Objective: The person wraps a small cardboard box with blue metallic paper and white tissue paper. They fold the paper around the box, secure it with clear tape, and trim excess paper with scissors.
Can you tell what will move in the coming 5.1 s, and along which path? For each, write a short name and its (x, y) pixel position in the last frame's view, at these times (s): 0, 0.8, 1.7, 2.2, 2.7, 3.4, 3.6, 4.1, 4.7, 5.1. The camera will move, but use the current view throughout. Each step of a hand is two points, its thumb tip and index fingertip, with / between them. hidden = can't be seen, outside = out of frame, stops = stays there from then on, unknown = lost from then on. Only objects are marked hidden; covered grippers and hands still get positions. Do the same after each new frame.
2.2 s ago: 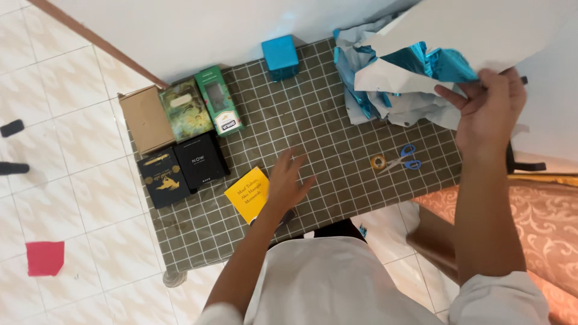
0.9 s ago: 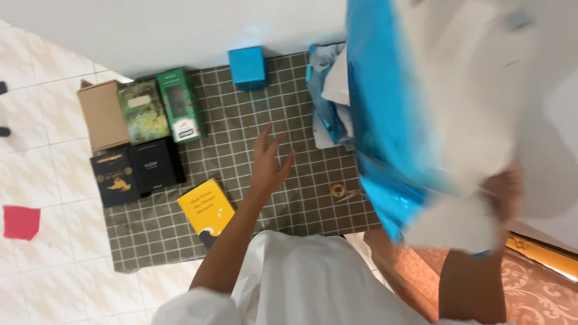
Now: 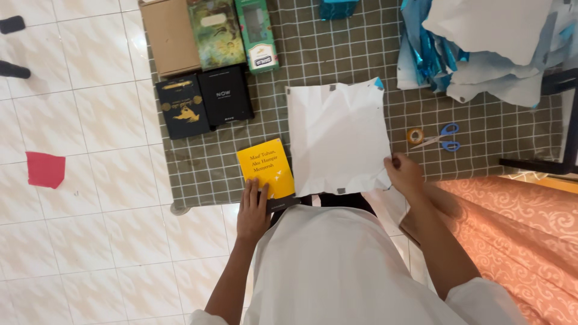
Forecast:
yellow book: (266, 174) (236, 178) (232, 178) (211, 175) (210, 172) (219, 176) stops
brown cardboard box: (171, 36) (171, 36) (171, 36) (171, 36) (171, 36) (171, 36) (167, 37) (160, 35) (226, 95) (363, 129)
left hand: (270, 207)/(265, 184) (227, 208)/(232, 189) (267, 206)/(240, 186) (241, 193)/(222, 181) (243, 181)/(214, 176) (197, 87)/(170, 72) (194, 72)/(169, 55) (188, 72)/(151, 55) (254, 155)/(209, 116) (369, 163)/(341, 132)
right hand: (386, 160)/(391, 158) (387, 161)/(392, 155) (376, 154)/(380, 149) (370, 159)/(373, 153) (369, 155)/(373, 151) (374, 156)/(383, 157) (374, 160)/(380, 162) (379, 158)/(383, 165) (386, 150)/(383, 159) (386, 153)/(384, 159)

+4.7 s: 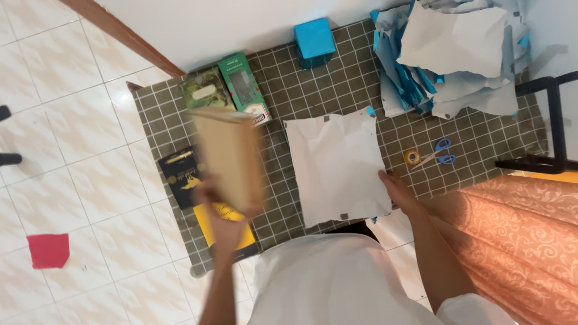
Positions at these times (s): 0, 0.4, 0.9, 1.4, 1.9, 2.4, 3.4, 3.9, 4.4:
brown cardboard box: (228, 161) (358, 164) (349, 172) (348, 170) (350, 170) (345, 171) (338, 170) stops
left hand: (262, 208)/(214, 180) (369, 192)/(338, 169) (360, 193)/(326, 183) (359, 193)/(321, 178) (357, 201)/(338, 191) (354, 223)/(351, 217) (347, 206)/(337, 201) (344, 204)/(336, 197) (342, 203)/(337, 193)
right hand: (381, 172)/(380, 180) (381, 174)/(381, 179) (375, 173)/(377, 183) (391, 177)/(393, 162) (369, 204)/(361, 187) (379, 227)/(373, 205) (364, 201)/(368, 197) (365, 198)/(365, 195) (365, 200)/(359, 196)

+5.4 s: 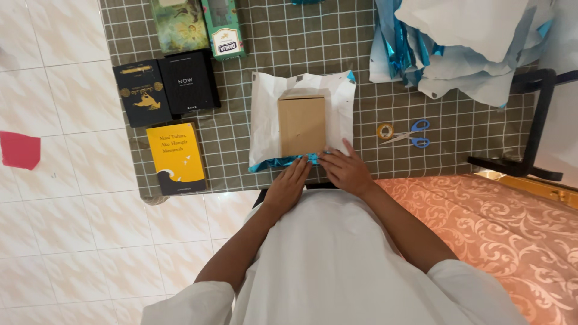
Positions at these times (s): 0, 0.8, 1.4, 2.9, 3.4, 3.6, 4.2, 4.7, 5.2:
yellow tape roll: (385, 131) (373, 119) (342, 165) (272, 176) (280, 182) (296, 183) (344, 184) (367, 179) (363, 173)
left hand: (300, 182)/(308, 162) (307, 178)/(306, 154) (332, 178)/(334, 159) (258, 197)/(243, 173) (263, 213)/(249, 192) (276, 206)/(268, 203) (339, 216)/(324, 206) (368, 213)/(352, 204) (367, 202)/(350, 197)
right hand: (327, 167)/(321, 159) (378, 131)/(384, 110) (351, 163)/(348, 146) (290, 170)/(291, 154) (298, 174)/(287, 158) (314, 176)/(301, 162) (364, 176)/(356, 162) (386, 172)/(376, 157) (382, 166)/(373, 150)

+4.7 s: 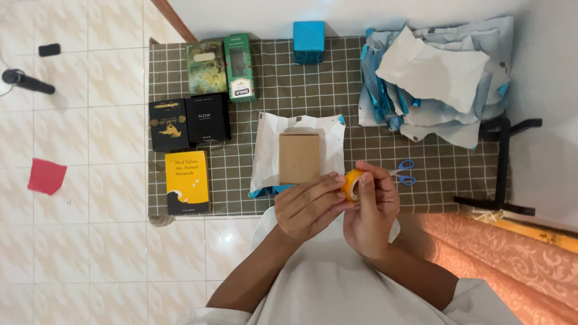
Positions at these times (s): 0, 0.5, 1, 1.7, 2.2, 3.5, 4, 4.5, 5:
yellow tape roll: (354, 184) (351, 180) (325, 183) (276, 192) (271, 193) (366, 172) (363, 172) (326, 173) (269, 182)
left hand: (353, 203)/(338, 192) (352, 194)/(337, 187) (324, 200)/(310, 190) (271, 208)/(253, 198) (261, 206)/(250, 200) (364, 183)/(361, 176) (354, 176)/(353, 175) (310, 177)/(306, 178) (257, 181)/(255, 175)
right hand: (369, 178)/(361, 167) (366, 173)/(358, 161) (342, 178)/(334, 165) (296, 187)/(291, 175) (292, 189)/(288, 176) (377, 164)/(373, 156) (373, 164)/(364, 156) (342, 167)/(337, 156) (267, 197)/(276, 184)

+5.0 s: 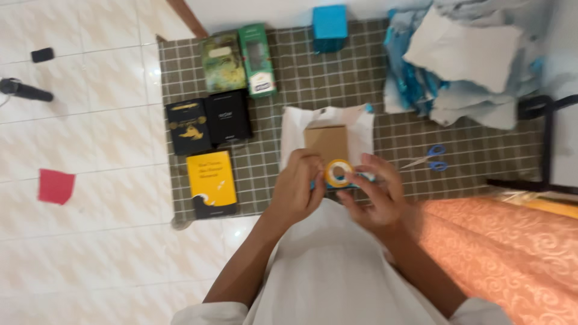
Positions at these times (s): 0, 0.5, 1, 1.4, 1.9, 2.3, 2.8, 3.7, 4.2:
yellow tape roll: (339, 172) (348, 184) (367, 189) (369, 187) (360, 178) (355, 178) stops
left hand: (321, 172)/(321, 166) (318, 180)/(317, 181) (320, 191)/(314, 184) (323, 191)/(318, 189) (320, 182)/(316, 174) (317, 181)/(316, 178) (317, 181)/(315, 178) (317, 180)/(316, 179) (315, 182)/(301, 172)
right hand: (338, 188)/(351, 174) (341, 191)/(342, 179) (357, 188)/(356, 184) (357, 189)/(361, 185) (350, 177)/(353, 176) stops

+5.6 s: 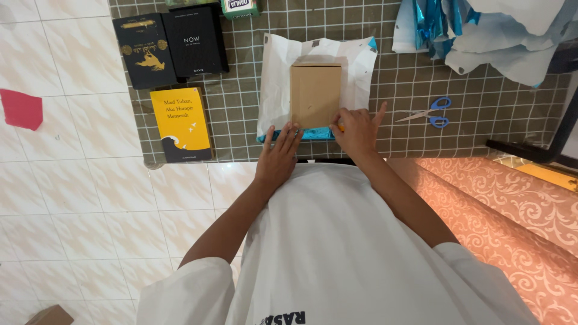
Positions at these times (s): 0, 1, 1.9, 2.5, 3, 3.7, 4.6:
blue-handled scissors: (428, 113) (428, 113) (421, 124) (419, 133) (351, 175) (342, 166) (342, 159)
left hand: (295, 159)/(299, 130) (325, 146)/(335, 126) (350, 131)/(344, 121) (340, 125)/(340, 118) (337, 130)/(336, 128) (339, 130)/(337, 128) (342, 123)/(341, 124)
right hand: (333, 127)/(338, 122) (344, 134)/(345, 122) (429, 133)/(427, 116) (417, 148)/(424, 131) (353, 188)/(353, 176) (345, 176)/(344, 166) (346, 171)/(344, 160)

